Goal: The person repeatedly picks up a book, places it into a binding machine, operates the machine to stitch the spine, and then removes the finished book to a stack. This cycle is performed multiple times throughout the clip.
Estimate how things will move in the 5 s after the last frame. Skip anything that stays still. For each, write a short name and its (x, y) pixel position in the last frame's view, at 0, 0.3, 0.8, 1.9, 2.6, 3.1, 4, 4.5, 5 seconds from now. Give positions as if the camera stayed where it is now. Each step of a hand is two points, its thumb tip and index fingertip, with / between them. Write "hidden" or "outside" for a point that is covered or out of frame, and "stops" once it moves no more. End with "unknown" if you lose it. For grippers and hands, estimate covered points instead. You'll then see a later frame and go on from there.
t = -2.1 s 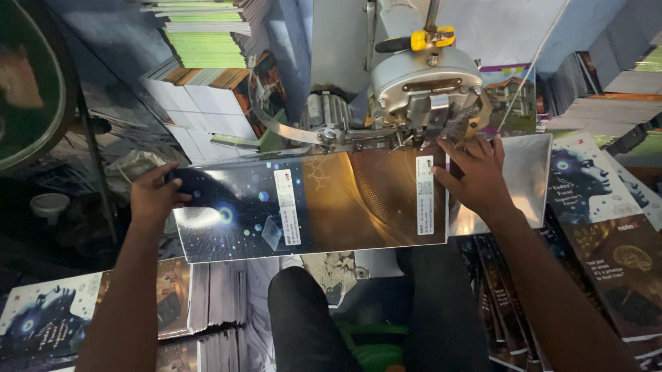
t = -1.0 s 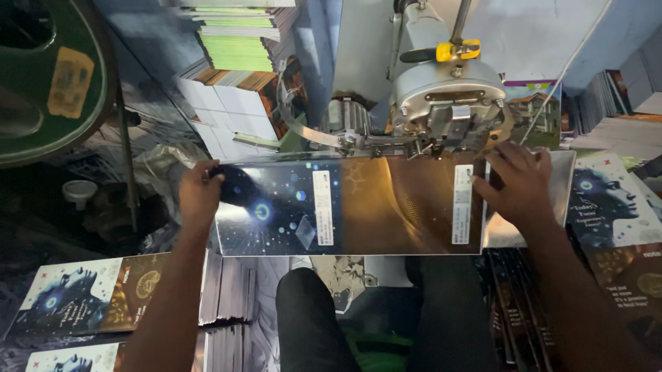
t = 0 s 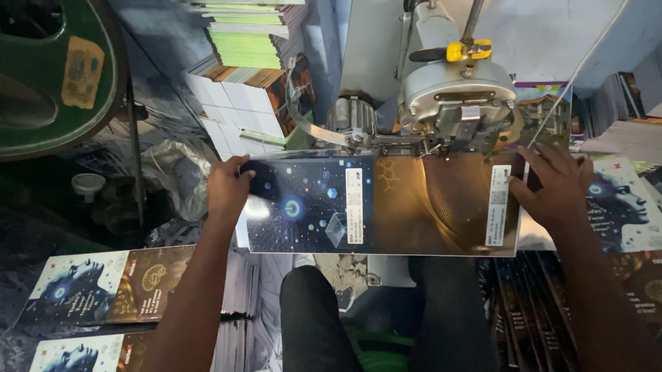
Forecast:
long blue and brown glossy notebook: (376, 205) (378, 206) (383, 204) (406, 204) (418, 201) (438, 202) (457, 202) (478, 203) (498, 202)
left hand: (252, 173)/(246, 155) (253, 174)/(245, 157) (256, 175)/(248, 157) (279, 171)/(273, 152) (289, 171)/(274, 149) (304, 173)/(298, 164) (326, 186)/(323, 167) (342, 185)/(343, 167) (363, 194)/(365, 168)
right hand: (510, 185)/(522, 152) (508, 182)/(521, 151) (468, 174)/(476, 153) (493, 174)/(502, 153) (507, 168)/(515, 147) (457, 173)/(460, 149) (478, 173)/(488, 156) (439, 171)/(453, 147) (461, 172)/(479, 150)

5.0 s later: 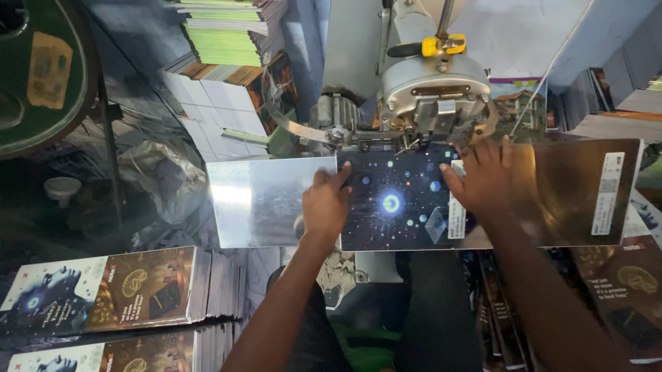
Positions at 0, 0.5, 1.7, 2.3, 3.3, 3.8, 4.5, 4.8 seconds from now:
long blue and brown glossy notebook: (479, 196) (495, 197) (527, 195) (541, 195) (540, 191) (548, 197) (611, 214) (634, 225)
left hand: (348, 191)/(348, 166) (360, 190)/(363, 165) (385, 199)/(391, 171) (387, 206)/(398, 180) (386, 208)/(398, 180) (386, 213)/(400, 179) (392, 212)/(403, 179) (392, 212)/(402, 181)
right hand: (443, 168)/(460, 145) (457, 167)/(474, 147) (441, 171)/(451, 145) (458, 170)/(471, 151) (515, 181)/(504, 138) (542, 183)/(530, 135) (612, 191)/(618, 170) (652, 215)/outside

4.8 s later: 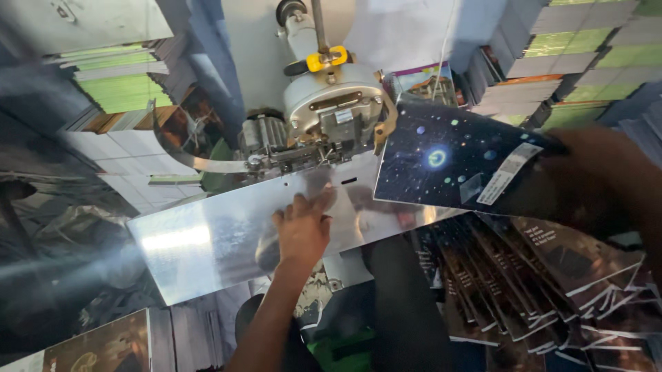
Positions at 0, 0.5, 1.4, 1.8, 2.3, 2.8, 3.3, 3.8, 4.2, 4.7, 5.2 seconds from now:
long blue and brown glossy notebook: (533, 178) (568, 203) (639, 154) (584, 194) (549, 196) (549, 196) (549, 196) (549, 196) (549, 196) hidden hidden
left hand: (328, 221)/(328, 189) (330, 221)/(329, 188) (330, 220)/(330, 186) (330, 222)/(330, 186) (329, 221)/(329, 187) (322, 222)/(319, 190) (262, 230)/(267, 223) (211, 237)/(213, 228) (179, 260)/(178, 249) (118, 311)/(110, 301) (150, 337)/(139, 339)
right hand: (543, 166)/(548, 140) (588, 207)/(607, 192) (599, 171)/(626, 155) (534, 195)/(541, 178) (470, 188)/(472, 183) (393, 205)/(387, 186) (323, 214)/(315, 196) (251, 222)/(229, 202) (212, 222)/(189, 194) (189, 223)/(185, 195) (187, 222)/(182, 194)

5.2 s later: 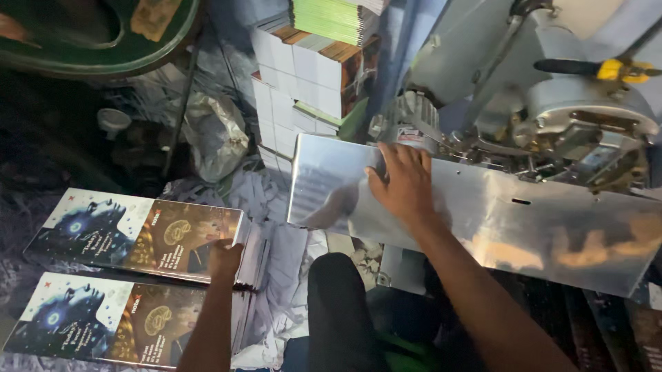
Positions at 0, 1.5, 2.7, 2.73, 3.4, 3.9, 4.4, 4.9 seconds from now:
long blue and brown glossy notebook: (140, 234) (137, 233) (160, 239) (163, 239) (187, 244) (206, 244) stops
left hand: (242, 243)/(231, 239) (211, 258)/(212, 257) (234, 272)/(230, 265) (236, 272)/(231, 265) (262, 289)/(263, 288) (261, 209)/(248, 176) (264, 205)/(259, 189) (249, 207)/(246, 199)
right hand: (368, 171)/(380, 143) (366, 171)/(378, 142) (231, 240)/(239, 227) (232, 238)/(240, 226) (264, 229)/(262, 210) (282, 225)/(282, 207) (286, 226)/(286, 207) (277, 228)/(279, 210)

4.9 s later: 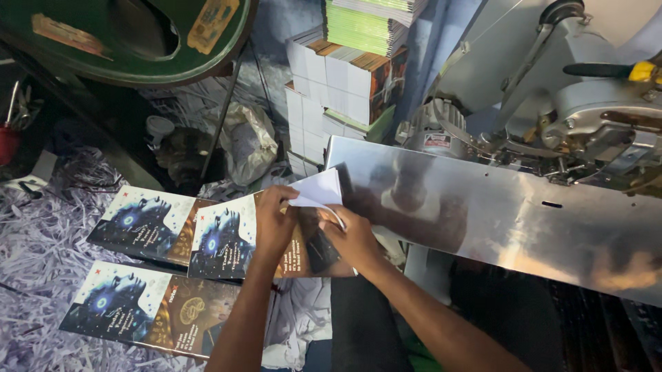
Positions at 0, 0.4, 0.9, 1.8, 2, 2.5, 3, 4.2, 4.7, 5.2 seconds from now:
long blue and brown glossy notebook: (259, 235) (261, 234) (281, 233) (283, 201) (279, 196) (264, 190) (240, 191) (228, 212) (259, 154) (295, 170)
left hand: (295, 204)/(293, 195) (308, 202)/(300, 182) (272, 201)/(256, 197) (144, 197)/(161, 207) (128, 212)/(135, 209) (58, 239)/(44, 222) (52, 221)/(56, 214) (47, 218)/(64, 204) (79, 104)/(69, 82) (168, 120)/(162, 94)
right hand: (322, 223)/(324, 206) (332, 219)/(330, 210) (395, 202)/(388, 195) (438, 180)/(421, 180) (431, 172)/(414, 174) (424, 161)/(407, 160) (494, 157)/(407, 156) (414, 208)/(399, 190) (428, 194)/(425, 185) (440, 187)/(432, 176)

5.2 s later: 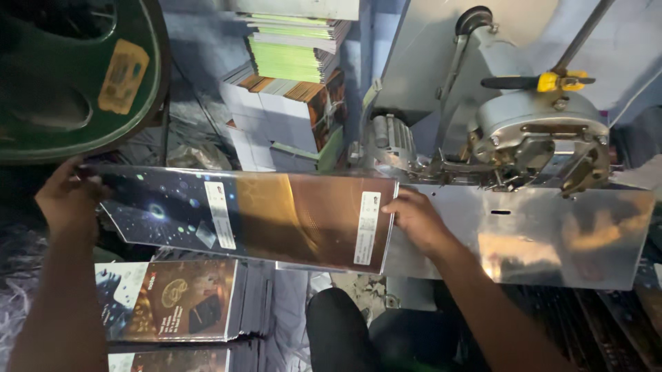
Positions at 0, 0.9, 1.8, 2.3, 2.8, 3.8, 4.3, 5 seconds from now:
long blue and brown glossy notebook: (240, 215) (300, 226) (344, 227) (373, 231) (378, 232) (389, 235) (421, 239) (436, 239)
left hand: (96, 186)/(83, 160) (179, 191)/(177, 186) (220, 190)/(217, 184) (247, 192)/(244, 187) (252, 192)/(239, 173) (260, 195)/(252, 175) (290, 200)/(283, 177) (306, 198)/(298, 175)
right hand: (388, 206)/(380, 195) (433, 199)/(444, 211) (487, 204)/(491, 214) (519, 207)/(535, 222) (523, 214)/(533, 189) (536, 216)/(544, 188) (568, 216)/(577, 186) (587, 217)/(596, 190)

